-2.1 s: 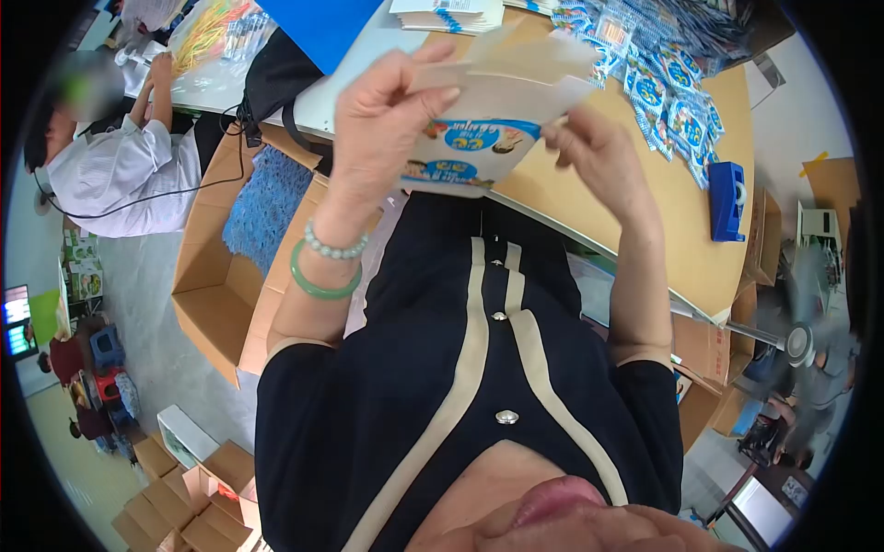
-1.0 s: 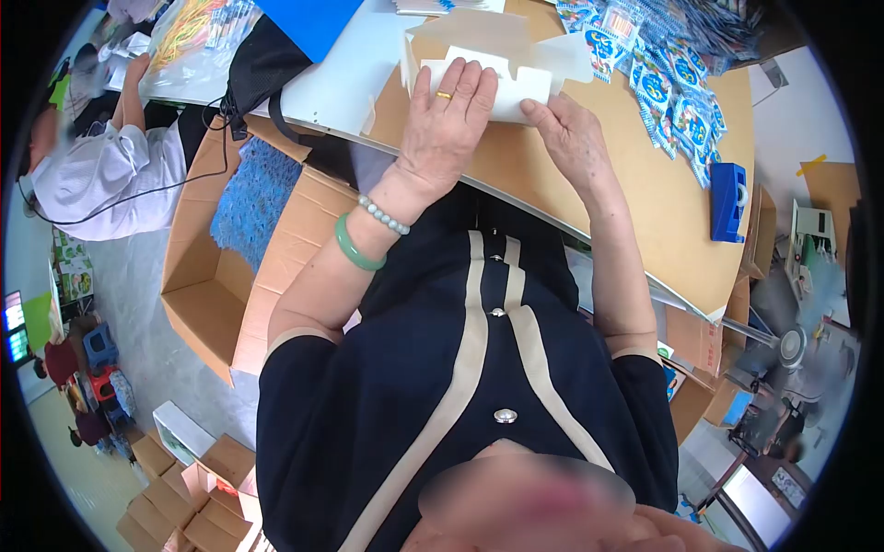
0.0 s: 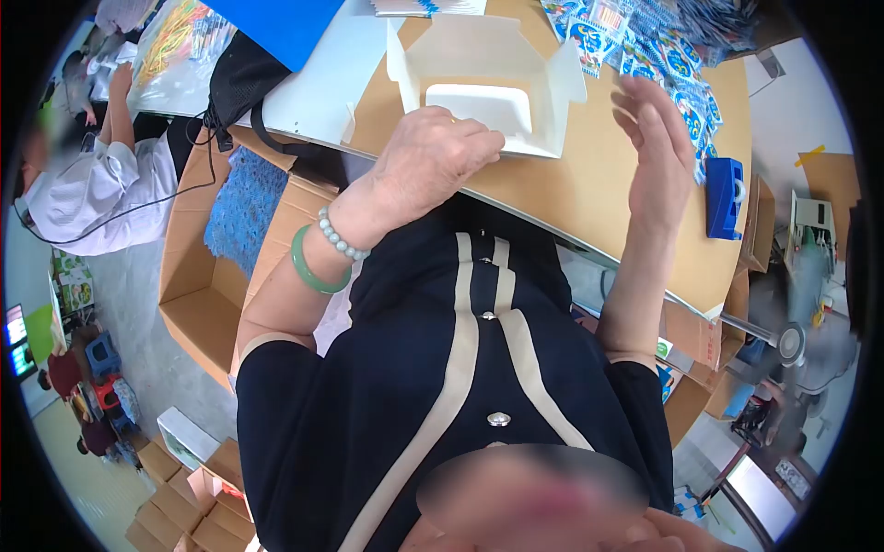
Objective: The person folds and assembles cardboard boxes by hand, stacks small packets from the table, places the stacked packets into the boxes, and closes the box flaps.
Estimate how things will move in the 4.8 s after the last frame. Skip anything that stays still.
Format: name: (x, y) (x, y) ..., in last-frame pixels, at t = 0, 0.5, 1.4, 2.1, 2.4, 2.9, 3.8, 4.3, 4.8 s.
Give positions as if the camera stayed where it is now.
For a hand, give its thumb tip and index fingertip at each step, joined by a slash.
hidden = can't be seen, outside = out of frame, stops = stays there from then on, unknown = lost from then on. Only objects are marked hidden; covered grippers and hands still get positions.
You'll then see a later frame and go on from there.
white printed cardboard box: (483, 90) (495, 104) (477, 128) (468, 136) (472, 137) (476, 141) (472, 147) (419, 61) (399, 75)
left hand: (477, 151)/(481, 150) (458, 147)/(461, 126) (448, 70)/(455, 56) (459, 85)/(462, 70) (451, 78)/(453, 68) (452, 81)/(452, 71) (446, 89)/(445, 84) (438, 211)/(432, 174) (353, 76)/(357, 65)
right hand: (623, 119)/(621, 82) (537, 93)/(533, 61) (538, 106)/(532, 85) (495, 126)/(495, 87) (495, 127)/(494, 80) (495, 129)/(491, 94) (557, 129)/(548, 124) (521, 98)/(512, 75) (457, 77)/(456, 73)

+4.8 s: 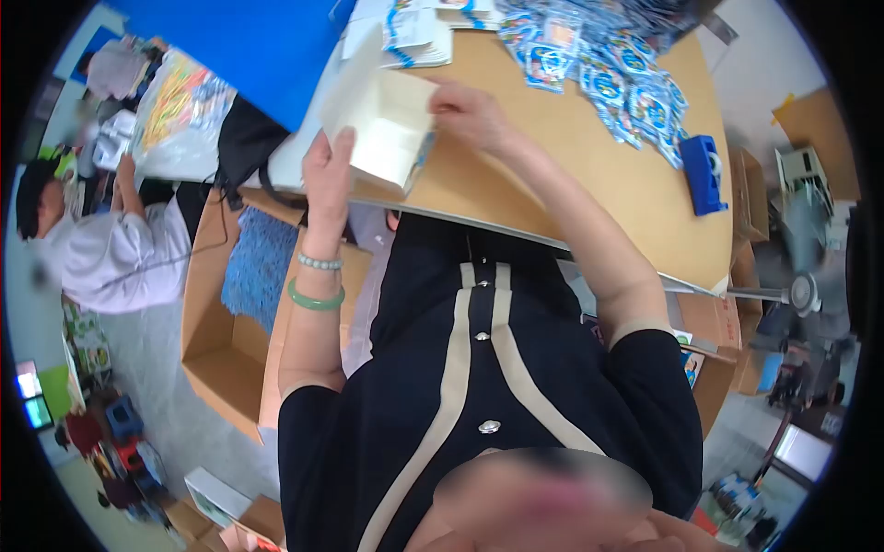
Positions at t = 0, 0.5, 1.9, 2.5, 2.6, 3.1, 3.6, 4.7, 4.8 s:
white printed cardboard box: (387, 124) (364, 99) stops
stack of blue candy packets: hidden hidden (497, 147) (480, 162) (473, 158) stops
blue candy packet: hidden hidden (557, 123) (557, 123) (552, 121) (519, 133) (553, 165) hidden hidden
left hand: (349, 129)/(350, 120) (314, 116)/(321, 104) (481, 127)/(479, 121) (481, 147)/(483, 140) (474, 145)/(473, 138) (471, 145)/(467, 137) (480, 144)/(472, 132) (470, 138)/(462, 135) (467, 137)/(461, 133)
right hand: (437, 118)/(436, 114) (528, 43)/(545, 23) (569, 168)/(574, 157) (498, 160)/(500, 148) (527, 145)/(535, 136) (520, 153)/(534, 151) (530, 186)/(534, 169) (521, 124)/(530, 112) (529, 116)/(539, 106)

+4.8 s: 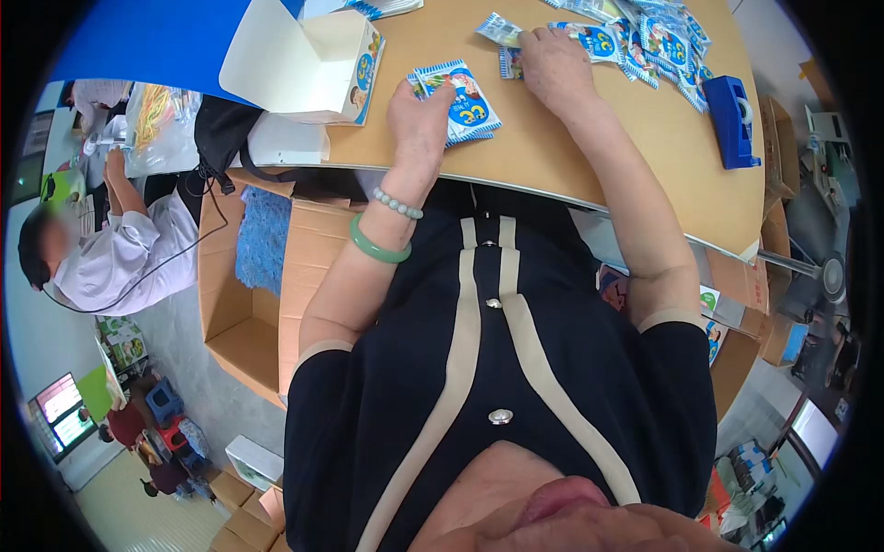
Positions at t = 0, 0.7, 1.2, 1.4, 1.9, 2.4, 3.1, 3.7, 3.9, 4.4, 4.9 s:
stack of blue candy packets: (457, 102) (446, 93) (457, 98) (457, 91) (472, 94) (472, 97) (481, 97) (468, 94) (437, 78) (449, 81) (463, 82)
blue candy packet: (503, 32) (443, 74) (458, 92) hidden hidden hidden hidden hidden hidden hidden hidden
blue candy packet: (514, 63) (514, 63) (514, 53) (466, 74) (480, 86) (477, 90) hidden hidden hidden hidden hidden
blue candy packet: (591, 41) (591, 41) (591, 41) (591, 41) (578, 54) (576, 45) (491, 81) hidden hidden hidden hidden
blue candy packet: hidden hidden hidden hidden hidden (571, 54) (571, 54) (474, 75) (431, 60) (444, 59) hidden
left hand: (447, 84)/(441, 80) (448, 82)/(433, 76) (449, 82)/(435, 77) (459, 75)/(440, 69) (469, 81)/(443, 71) (470, 83)/(441, 76) (484, 84)/(452, 73) (471, 80)/(439, 72) (445, 62)/(414, 61) (443, 67)/(408, 67) (469, 57)/(431, 58)
right hand: (520, 53)/(532, 41) (457, 128)/(459, 108) (523, 68)/(523, 60) (472, 82)/(472, 71) (593, 53)/(572, 26) (589, 66)/(587, 55) (509, 92)/(503, 78) (476, 96)/(480, 81) (457, 93)/(450, 70) outside (484, 79)/(479, 62)

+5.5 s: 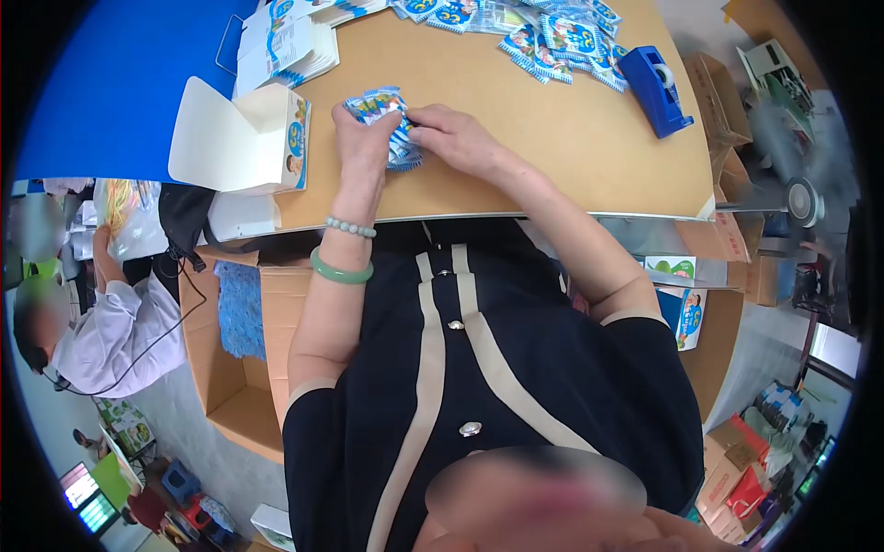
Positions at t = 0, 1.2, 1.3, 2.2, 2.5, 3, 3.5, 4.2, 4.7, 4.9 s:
stack of blue candy packets: (387, 127) (399, 135) (408, 133) (411, 129) stops
blue candy packet: hidden (520, 90) (521, 79) (422, 122) (422, 124) hidden hidden hidden hidden hidden
left hand: (398, 110)/(361, 102) (409, 123)/(364, 108) (410, 124)/(365, 109) (414, 123)/(365, 113) (411, 124)/(362, 114) (418, 119)/(366, 107) (420, 127)/(366, 110) (415, 127)/(366, 114) (417, 104)/(378, 101) (421, 112)/(377, 99)
right hand: (418, 131)/(409, 110) (442, 152)/(437, 140) (482, 117)/(486, 103) (504, 77)/(505, 69) (528, 67)/(525, 63) (443, 147)/(435, 137) (534, 66)/(544, 58) (523, 69)/(531, 70) (431, 140)/(435, 125) (437, 147)/(440, 127)

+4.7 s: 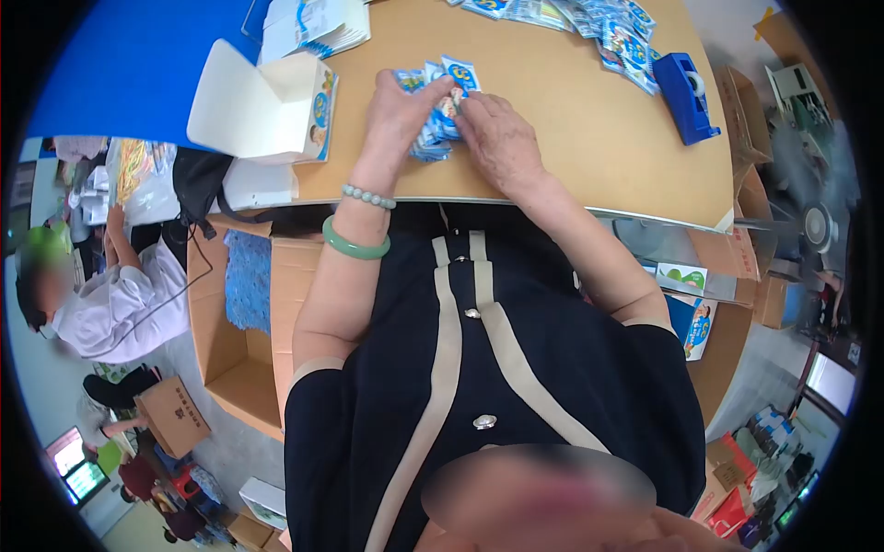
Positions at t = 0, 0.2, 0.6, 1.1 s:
right hand: (461, 122)/(467, 107) (467, 129)/(472, 109) (617, 52)/(617, 40) (500, 83)/(505, 82)

